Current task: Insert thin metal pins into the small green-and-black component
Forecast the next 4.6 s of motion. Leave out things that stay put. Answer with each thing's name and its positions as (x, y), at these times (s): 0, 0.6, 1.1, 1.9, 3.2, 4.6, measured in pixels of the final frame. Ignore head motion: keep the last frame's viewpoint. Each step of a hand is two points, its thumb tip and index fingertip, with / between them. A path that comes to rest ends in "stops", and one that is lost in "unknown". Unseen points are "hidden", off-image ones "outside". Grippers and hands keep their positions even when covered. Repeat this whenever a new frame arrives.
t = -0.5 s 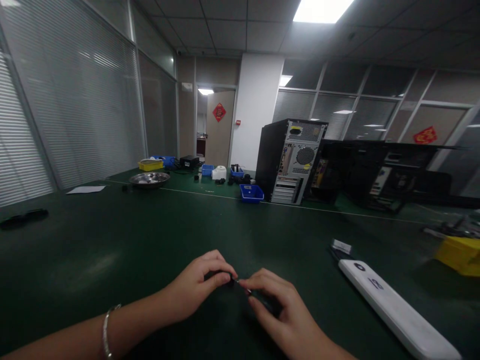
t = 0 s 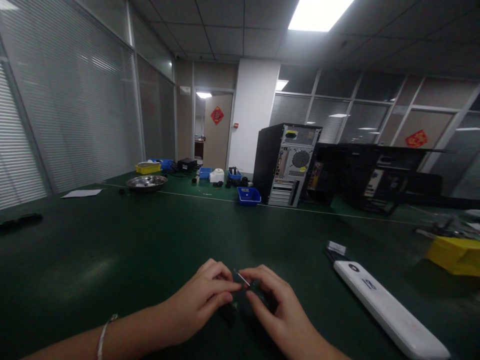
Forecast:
small green-and-black component: (228, 290) (232, 302) (233, 287) (236, 282) (227, 279) (236, 288)
small green-handled screwdriver: (251, 285) (248, 289) (262, 278) (261, 287) (259, 284) (256, 293)
left hand: (232, 295)/(246, 296) (236, 324)/(236, 301) (234, 305)/(242, 281) (244, 303)/(240, 275) (232, 271)/(238, 265) (242, 300)/(239, 278)
right hand: (250, 294)/(240, 282) (248, 304)/(241, 298) (249, 288)/(252, 284) (245, 295)/(249, 295) (245, 290)/(244, 289) (242, 302)/(240, 293)

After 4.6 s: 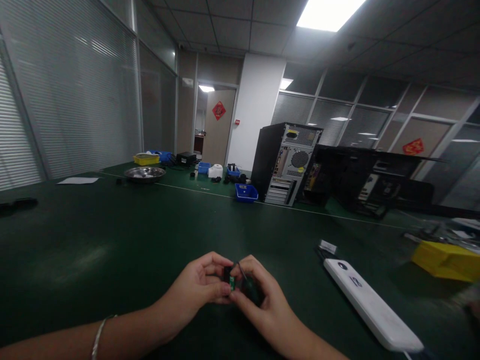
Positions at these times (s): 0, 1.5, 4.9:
small green-handled screwdriver: (248, 284) (257, 269) hidden
left hand: (234, 289)/(233, 269) (230, 270)/(236, 260) unknown
right hand: (234, 292)/(233, 283) (248, 271)/(242, 263) unknown

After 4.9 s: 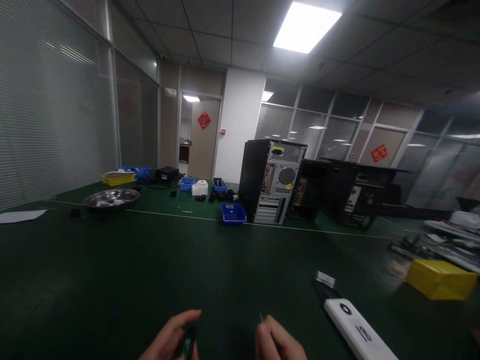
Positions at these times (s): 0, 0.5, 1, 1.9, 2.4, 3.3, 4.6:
small green-and-black component: hidden hidden (187, 359) (195, 336) outside outside hidden
small green-handled screwdriver: hidden hidden hidden (250, 348) outside outside outside

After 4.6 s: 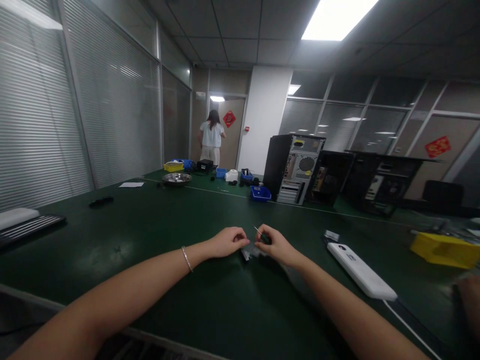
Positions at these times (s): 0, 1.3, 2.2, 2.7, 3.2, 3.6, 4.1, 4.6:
small green-handled screwdriver: (263, 235) (262, 245) (258, 244) (258, 241) (256, 242) (254, 244) (251, 243) (255, 240)
left hand: (251, 244)/(248, 244) (249, 259)/(250, 240) (248, 246)/(245, 236) (246, 240)/(246, 234) (246, 236)/(244, 232) (246, 237)/(243, 229) (63, 200)/(59, 204) (20, 211)/outside
right hand: (256, 244)/(257, 241) (250, 248)/(257, 246) (246, 243)/(254, 244) (245, 244)/(253, 244) (244, 244)/(251, 244) (241, 248)/(246, 234) (240, 246)/(246, 230) (244, 245)/(250, 229)

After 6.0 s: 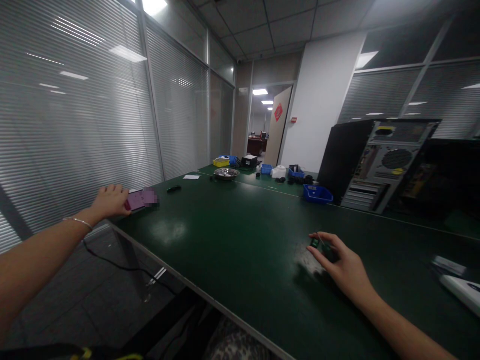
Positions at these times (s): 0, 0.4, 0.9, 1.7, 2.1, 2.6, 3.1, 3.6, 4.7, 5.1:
small green-and-black component: (315, 243) (315, 242) (315, 242) (316, 237) (316, 232) (317, 236) (314, 238) (316, 241) (325, 250) (323, 254)
small green-handled screwdriver: (327, 249) (327, 248) (328, 249) (340, 248) (362, 245) (368, 248) (376, 243) (343, 255) (356, 264) (353, 266)
black smartphone: (137, 201) (138, 204) (156, 203) stops
left hand: (131, 211)/(127, 197) (138, 212)/(126, 206) (158, 199)/(147, 189) (324, 233)/(327, 243) (321, 235)/(325, 240) (319, 240)/(324, 236) (316, 236)/(318, 233) (326, 246)/(328, 244) (326, 247)/(330, 248) (323, 251)/(330, 253)
right hand: (312, 251)/(313, 237) (311, 251)/(312, 237) (313, 249)/(313, 237) (328, 246)/(327, 229) (350, 237)/(346, 233) (348, 239)/(347, 237) (361, 233)/(350, 228) (338, 257)/(325, 243) (347, 265)/(334, 253) (343, 268)/(330, 256)

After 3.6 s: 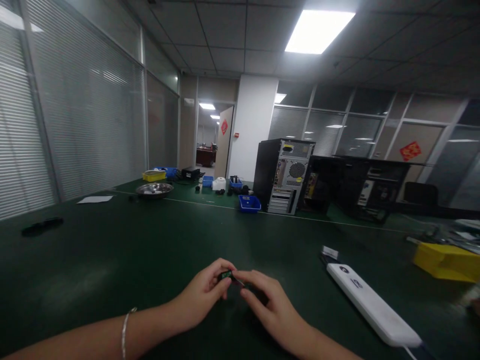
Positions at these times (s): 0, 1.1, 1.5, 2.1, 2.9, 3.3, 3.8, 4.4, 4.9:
small green-and-black component: (225, 275) (235, 282) (233, 290) (231, 272) (228, 263) (230, 273) (227, 278) (228, 281) (226, 284)
small green-handled screwdriver: (248, 288) (260, 296) (256, 300) (274, 266) (258, 286) (260, 279) (254, 293) (250, 294) (246, 293)
left hand: (234, 279)/(239, 274) (235, 281)/(242, 277) (232, 286)/(241, 285) (230, 272)/(230, 260) (229, 272)/(233, 261) (232, 274)/(236, 266) (232, 285)/(237, 274) (230, 287)/(235, 276) (228, 285)/(233, 276)
right hand: (244, 292)/(233, 276) (252, 301)/(239, 289) (248, 307)/(235, 295) (267, 263)/(263, 249) (253, 291)/(244, 279) (257, 279)/(249, 268) (247, 296)/(234, 281) (244, 295)/(232, 282) (240, 295)/(230, 283)

